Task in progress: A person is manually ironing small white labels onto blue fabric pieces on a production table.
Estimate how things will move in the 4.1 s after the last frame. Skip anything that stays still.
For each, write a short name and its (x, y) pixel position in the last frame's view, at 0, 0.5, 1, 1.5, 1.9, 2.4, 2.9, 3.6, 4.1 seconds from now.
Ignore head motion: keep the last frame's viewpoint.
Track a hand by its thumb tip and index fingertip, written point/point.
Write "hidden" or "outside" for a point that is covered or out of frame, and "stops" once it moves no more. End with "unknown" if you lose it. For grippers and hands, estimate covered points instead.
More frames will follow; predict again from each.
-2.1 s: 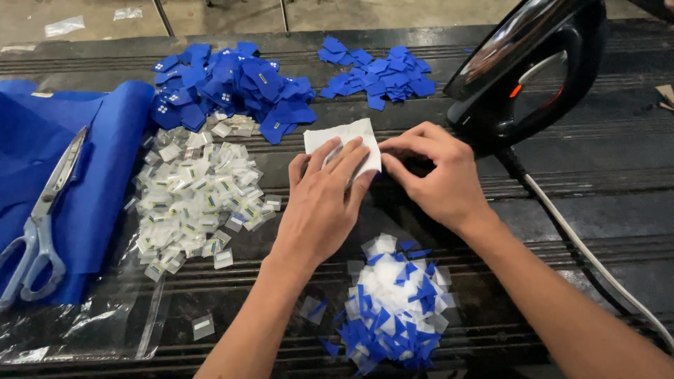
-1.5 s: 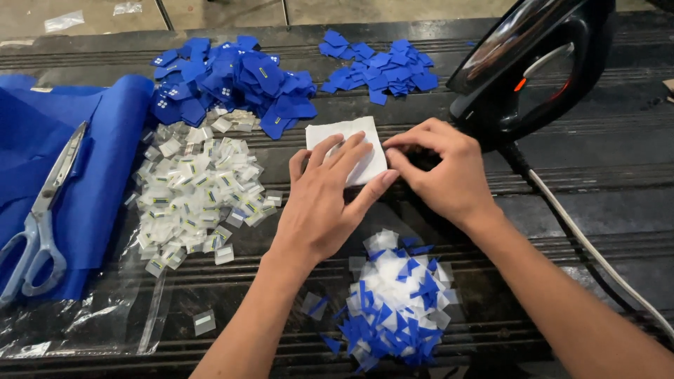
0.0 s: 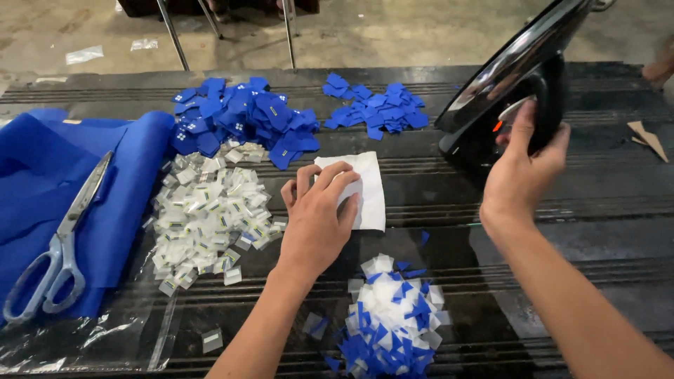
black clothes iron: (510, 95) (470, 121) (479, 190) (481, 182) (481, 181) (480, 177) (483, 179) (470, 184) (470, 186)
left hand: (353, 199)/(357, 183) (365, 208)/(352, 180) (367, 209)/(349, 179) (370, 211)/(357, 179) stops
right hand: (532, 107)/(527, 113) (473, 81)/(490, 113) (438, 139)/(475, 151) (445, 128)/(484, 140) (446, 131)/(485, 133) (448, 124)/(489, 127) (448, 126)/(494, 133) (436, 133)/(468, 153) (435, 136)/(466, 162)

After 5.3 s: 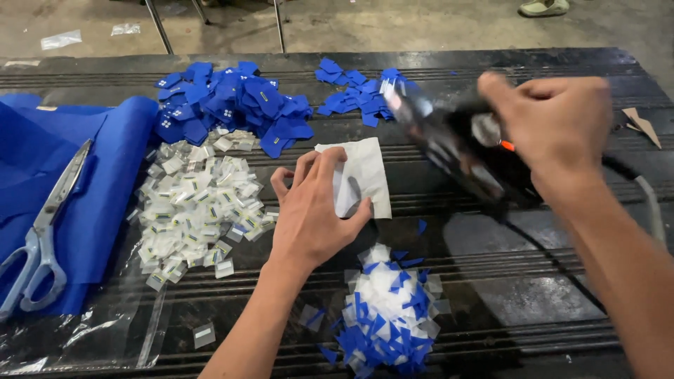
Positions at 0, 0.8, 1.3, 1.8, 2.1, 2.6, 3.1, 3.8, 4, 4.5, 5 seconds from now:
black clothes iron: (479, 142) (506, 92) stops
white pressing sheet: (355, 179) (356, 174) (358, 168) (356, 155) (352, 155) (353, 155) (339, 166) (335, 185) (333, 186) stops
blue fabric piece with label: hidden hidden hidden (371, 167) (371, 167) (366, 177) (371, 178) (391, 157) (387, 153) (367, 166) (367, 174)
clear label backing film: hidden hidden hidden hidden hidden (367, 172) (371, 176) (389, 155) (387, 153) (370, 168) (368, 175)
left hand: (369, 203)/(345, 166) (373, 215)/(364, 184) (357, 198)/(366, 176) (361, 178)/(366, 169) (349, 173)/(352, 176) (353, 171)/(353, 181) (355, 196)/(346, 187) (340, 173)/(350, 161) (342, 170)/(348, 162) (360, 161)/(361, 163) (359, 164)/(361, 169)
right hand: (485, 76)/(498, 120) (582, 80)/(547, 111) (578, 136)/(563, 153) (416, 156)/(411, 150) (393, 175)/(385, 167) (377, 172)/(374, 170) (378, 176)/(378, 165) (384, 166)/(392, 140) (383, 166)/(400, 145) (365, 180)/(368, 152) (366, 174)/(367, 158)

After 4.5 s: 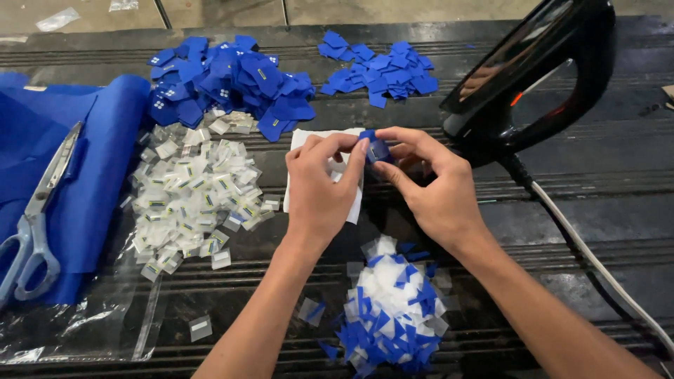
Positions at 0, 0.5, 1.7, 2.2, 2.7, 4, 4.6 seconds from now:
blue fabric piece with label: (374, 149) (373, 158) (361, 153) (356, 154) (351, 145) (382, 152) (379, 152)
clear label backing film: (377, 151) (375, 159) (384, 174) (375, 248) (374, 253) hidden hidden
left hand: (365, 143)/(367, 146) (365, 147)/(367, 152) (345, 137)/(354, 149) (343, 137)/(349, 149) (339, 125)/(346, 138) (375, 157)/(375, 160) (375, 159)/(374, 161)
right hand: (371, 164)/(375, 133) (372, 158)/(374, 140) (390, 179)/(388, 170) (379, 245)/(375, 240) (377, 240)/(371, 236) (386, 146)/(390, 128) (386, 151)/(392, 129)

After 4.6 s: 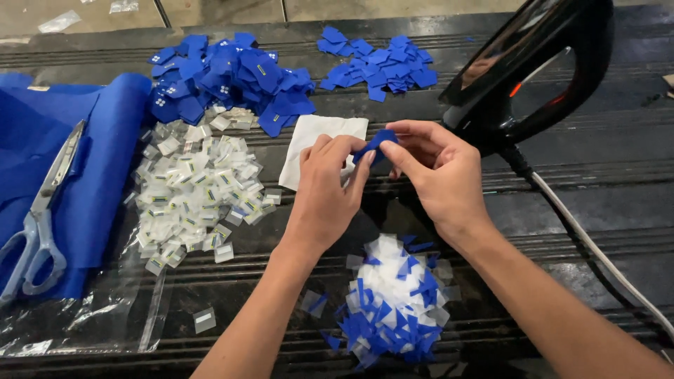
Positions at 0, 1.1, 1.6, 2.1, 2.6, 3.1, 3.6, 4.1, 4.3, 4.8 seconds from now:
bunch of plain blue fabric pieces: (382, 63) (382, 63) (382, 63) (382, 63) (382, 63) (378, 63) (377, 63) (379, 66) (371, 63) (356, 58)
left hand: (373, 154)/(371, 156) (352, 142)/(356, 136) (235, 78)/(236, 78) (319, 78)/(328, 69) (386, 96)/(385, 93) (396, 96)/(395, 85) (387, 80)/(403, 48) (367, 61)/(377, 55) (354, 51)/(361, 44) (330, 50)/(338, 26)
right hand: (383, 146)/(389, 123) (388, 139)/(387, 118) (393, 145)/(378, 131) (392, 143)/(376, 143) (393, 151)/(377, 147) stops

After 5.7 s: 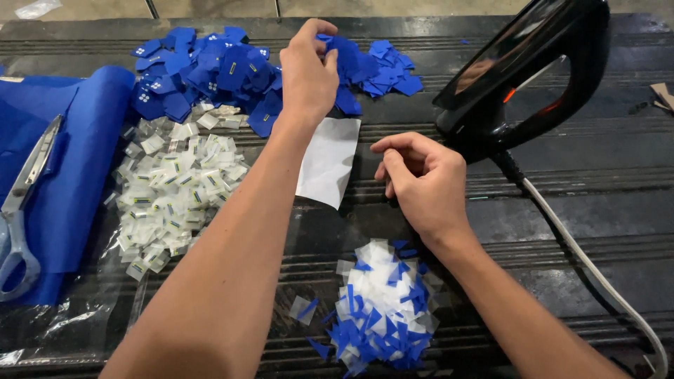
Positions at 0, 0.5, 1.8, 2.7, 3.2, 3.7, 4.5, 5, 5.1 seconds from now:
bunch of plain blue fabric pieces: (354, 61) (375, 68) (349, 61) (376, 77) (340, 52) (351, 57) (371, 77) (372, 63) (365, 63)
left hand: (333, 50)/(336, 36) (370, 78)/(381, 47) (332, 32)/(336, 31) (379, 92)/(381, 64) (338, 31)/(340, 17) (330, 17)/(342, 22) (413, 109)/(399, 65) (376, 49)/(376, 31) (361, 34)/(364, 34)

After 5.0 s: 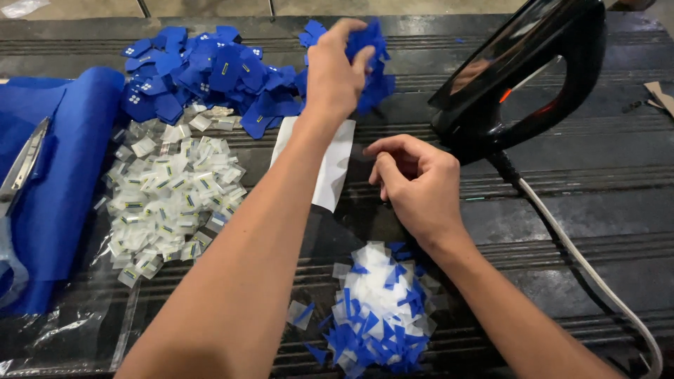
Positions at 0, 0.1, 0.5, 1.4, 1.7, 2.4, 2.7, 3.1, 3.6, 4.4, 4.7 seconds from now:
bunch of plain blue fabric pieces: (366, 63) (359, 63) (347, 61) (340, 69) stops
plain blue fabric piece: hidden hidden hidden hidden hidden hidden (309, 79) (312, 110) (364, 146) (343, 151) (336, 154)
left hand: (370, 49)/(370, 30) (355, 34)/(358, 34) (335, 43)/(346, 26) (325, 37)/(330, 26) (336, 71)/(314, 50) (351, 68)/(358, 67) (324, 70)/(328, 59) (324, 111)/(320, 80) (358, 144)/(348, 111) (329, 147)/(339, 137) (323, 147)/(331, 140)
right hand: (381, 158)/(364, 159) (380, 158)/(364, 161) (381, 157)/(363, 160) (381, 159)/(363, 162) (380, 159)/(362, 161) (380, 157)/(364, 159) (380, 157)/(363, 159) (381, 159)/(363, 150) (378, 145)/(373, 132) (362, 171)/(359, 163) (365, 180)/(364, 176)

